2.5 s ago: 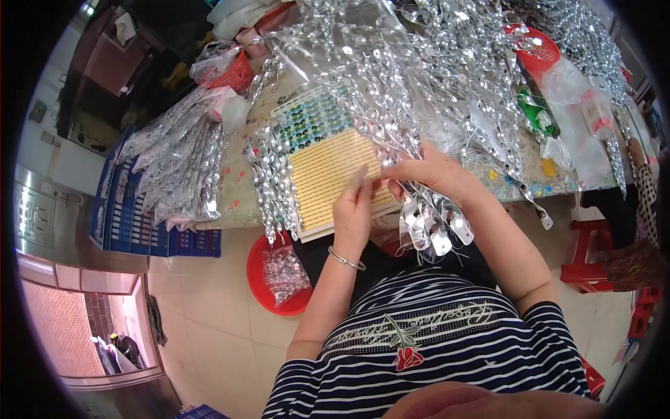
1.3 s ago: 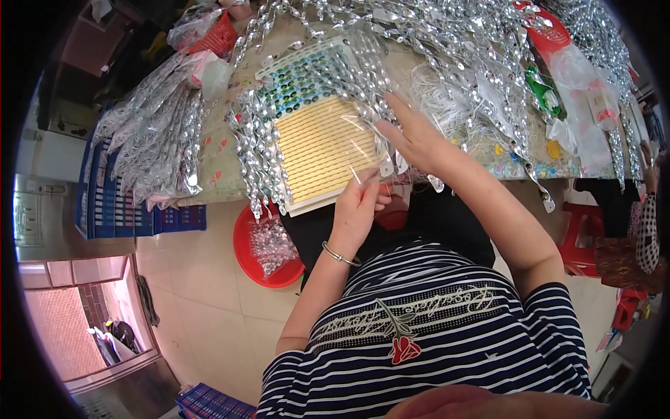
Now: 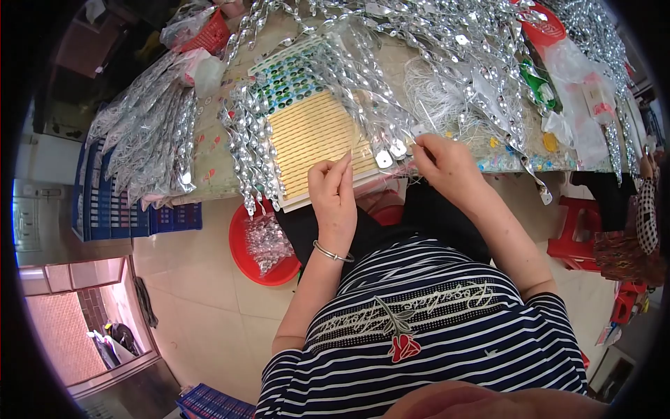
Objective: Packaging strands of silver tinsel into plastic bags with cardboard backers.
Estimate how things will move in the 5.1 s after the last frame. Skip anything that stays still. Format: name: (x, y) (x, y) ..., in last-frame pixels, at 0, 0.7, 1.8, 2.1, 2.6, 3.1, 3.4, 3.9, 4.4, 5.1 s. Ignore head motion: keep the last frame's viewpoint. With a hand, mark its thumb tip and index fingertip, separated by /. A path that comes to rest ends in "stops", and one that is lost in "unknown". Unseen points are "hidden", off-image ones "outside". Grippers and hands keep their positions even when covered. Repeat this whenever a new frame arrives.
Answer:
clear plastic bag: (361, 100) (351, 96) (353, 98) (354, 94) (354, 94) (355, 97) (352, 93) (346, 94) (352, 98) (365, 102)
bunch of silver twisted strands: (361, 94) (354, 88) (354, 92) (356, 88) (354, 90) (355, 94) (352, 91) (346, 92) (352, 94) (362, 98)
right hand: (416, 151)/(418, 149) (376, 143)/(378, 126) (366, 141)/(370, 126) (363, 131)/(366, 118) (395, 135)/(389, 123) (396, 138)/(392, 131) (394, 127)/(385, 118) (388, 137)/(380, 133) (370, 160)/(364, 147) (442, 147)/(447, 125)

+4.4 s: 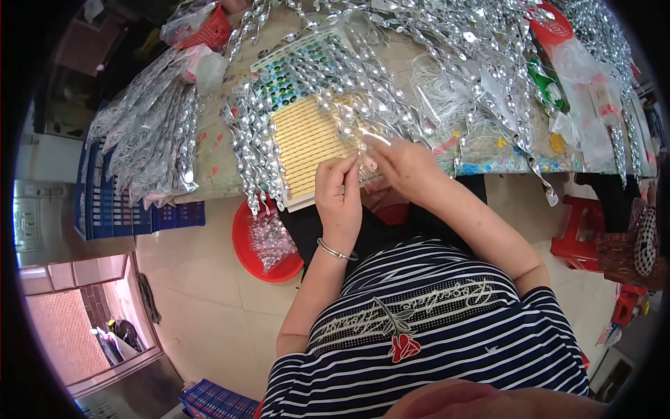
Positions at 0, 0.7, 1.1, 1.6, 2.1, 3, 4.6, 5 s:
clear plastic bag: (358, 94) (371, 98) (365, 98) (353, 90) (351, 87) (346, 90) (353, 101) (332, 111)
bunch of silver twisted strands: (358, 90) (368, 94) (365, 94) (352, 86) (351, 83) (345, 86) (353, 97) (332, 109)
left hand: (357, 168)/(356, 155) (351, 170)/(352, 157) (351, 169)/(352, 158) (358, 158)/(359, 146) (360, 162)/(362, 151) (362, 164)/(363, 153) (325, 167)/(327, 157) (299, 182)/(291, 170)
right hand: (376, 158)/(369, 144) (449, 145)/(455, 123) (445, 143)/(448, 119) (411, 146)/(391, 127) (395, 118)/(387, 102) (375, 112)/(382, 103) (432, 129)/(433, 116) (406, 154)/(405, 144)

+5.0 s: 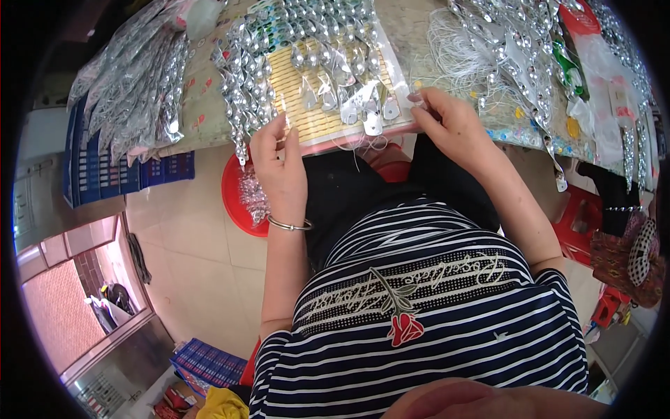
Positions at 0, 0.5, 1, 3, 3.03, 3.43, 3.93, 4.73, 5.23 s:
clear plastic bag: (337, 54) (331, 57) (334, 46) (339, 39) (339, 39) (339, 42) stops
bunch of silver twisted strands: (337, 52) (330, 50) (334, 39) (340, 34) stops
left hand: (294, 132)/(285, 118) (386, 150)/(381, 148) (383, 111)/(376, 94) (350, 103)/(348, 90) (349, 107)/(347, 91) (343, 141)/(338, 117) (350, 140)/(349, 119) (389, 107)/(377, 79) (388, 106)/(378, 85)
right hand: (417, 109)/(416, 99) (419, 114)/(416, 100) (421, 117)/(414, 103) stops

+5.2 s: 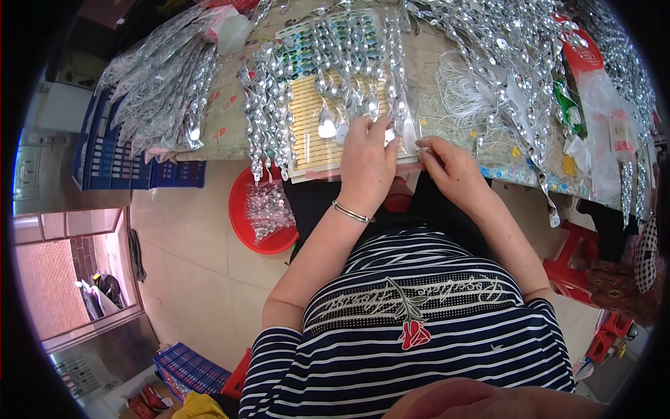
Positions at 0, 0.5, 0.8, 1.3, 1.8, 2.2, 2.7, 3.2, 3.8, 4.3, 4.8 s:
left hand: (395, 140)/(388, 119) (371, 122)/(352, 102) (361, 116)/(341, 97) (336, 135)/(315, 119) (321, 148)/(301, 136) (325, 152)/(327, 146) (320, 162)/(323, 155) (316, 183)/(319, 176) (330, 195)/(326, 187) (335, 158)/(321, 135) (331, 137)/(316, 117)
right hand: (425, 155)/(421, 145) (427, 153)/(424, 145) (425, 155)/(422, 147) (425, 155)/(425, 153) (420, 160)/(419, 157) (421, 162)/(418, 156) (422, 162)/(419, 155) (430, 163)/(425, 153) (430, 165)/(426, 157) (448, 151)/(440, 143) (437, 155)/(430, 147)

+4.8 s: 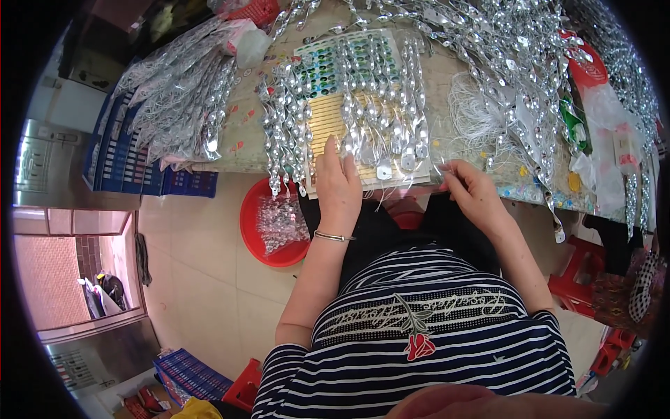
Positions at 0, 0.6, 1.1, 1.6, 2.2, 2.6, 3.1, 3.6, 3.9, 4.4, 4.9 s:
clear plastic bag: (385, 105) (383, 103) (387, 106) (386, 100) (375, 101) (378, 103) (376, 102) (372, 101) (372, 100) (360, 106) (356, 101)
bunch of silver twisted strands: (383, 103) (382, 101) (384, 107) (379, 99) (367, 99) (376, 101) (377, 105) (373, 102) (373, 98) stops
left hand: (348, 158)/(334, 138) (339, 154)/(327, 134) (352, 153)/(346, 137) (363, 156)/(358, 138) (366, 157)/(363, 140) (361, 164)/(359, 146) (355, 172)/(360, 155) (350, 173)/(355, 156) (363, 185)/(333, 152) (347, 157)/(319, 140) (350, 144)/(324, 130)
right hand: (448, 177)/(442, 169) (444, 181)/(441, 174) (386, 206)/(379, 196) (369, 153)/(370, 133) (361, 158)/(364, 151) (365, 163)/(362, 151) (411, 189)/(398, 173) (418, 193)/(406, 177) (436, 150)/(446, 120) (401, 127)/(425, 100) (398, 112)/(407, 101)

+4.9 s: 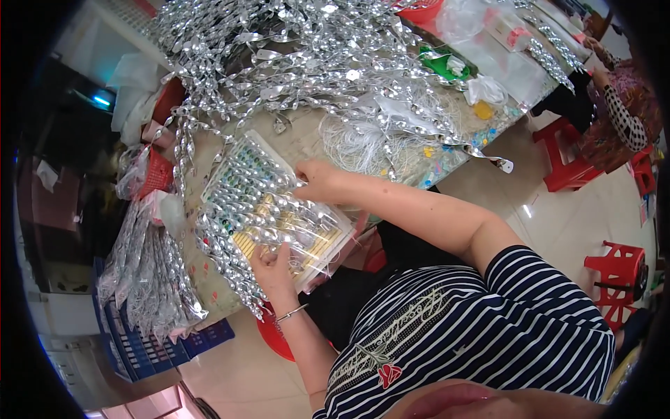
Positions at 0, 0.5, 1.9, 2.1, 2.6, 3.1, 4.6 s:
clear plastic bag: (270, 203) (272, 208) (282, 186) (305, 150) (408, 64) (398, 80) (398, 80)
bunch of silver twisted strands: (268, 201) (269, 206) (271, 184) (293, 148) (400, 62) (389, 79) (389, 79)
left hand: (285, 245)/(261, 245) (280, 244)/(279, 253) (283, 226)/(277, 212) (299, 188)/(295, 171) (406, 95)/(403, 89) (318, 181)/(309, 172) (259, 269)/(246, 266)
right hand: (295, 196)/(299, 179) (296, 191)/(299, 168) (333, 157)/(323, 133) (366, 114)/(355, 88) (457, 49)/(451, 38) (461, 49)/(467, 34) (240, 262)/(248, 269)

